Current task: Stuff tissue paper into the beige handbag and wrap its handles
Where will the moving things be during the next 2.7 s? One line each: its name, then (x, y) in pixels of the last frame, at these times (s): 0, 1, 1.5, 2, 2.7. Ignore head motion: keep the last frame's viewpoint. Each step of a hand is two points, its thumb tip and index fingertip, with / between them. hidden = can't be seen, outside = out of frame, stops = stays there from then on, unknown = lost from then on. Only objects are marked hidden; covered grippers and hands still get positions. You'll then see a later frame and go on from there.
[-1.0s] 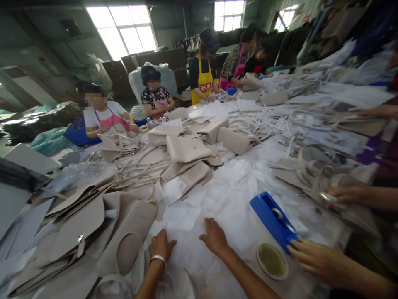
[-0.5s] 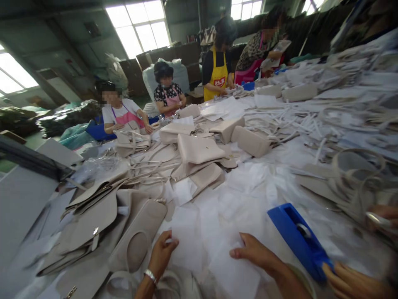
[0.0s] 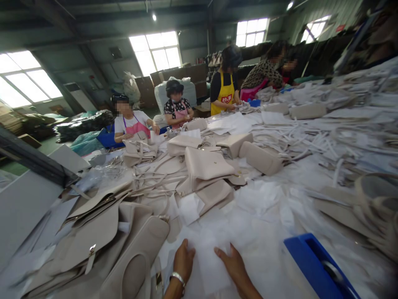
bunch of white tissue paper sheets: (210, 259) (221, 284) (218, 273) (216, 264) outside
left hand: (191, 252)/(190, 243) (201, 255)/(210, 270) (179, 195)/(177, 194) (177, 264)/(180, 259) (191, 283)/(188, 270)
right hand: (218, 249)/(218, 243) (231, 276)/(221, 270) unknown

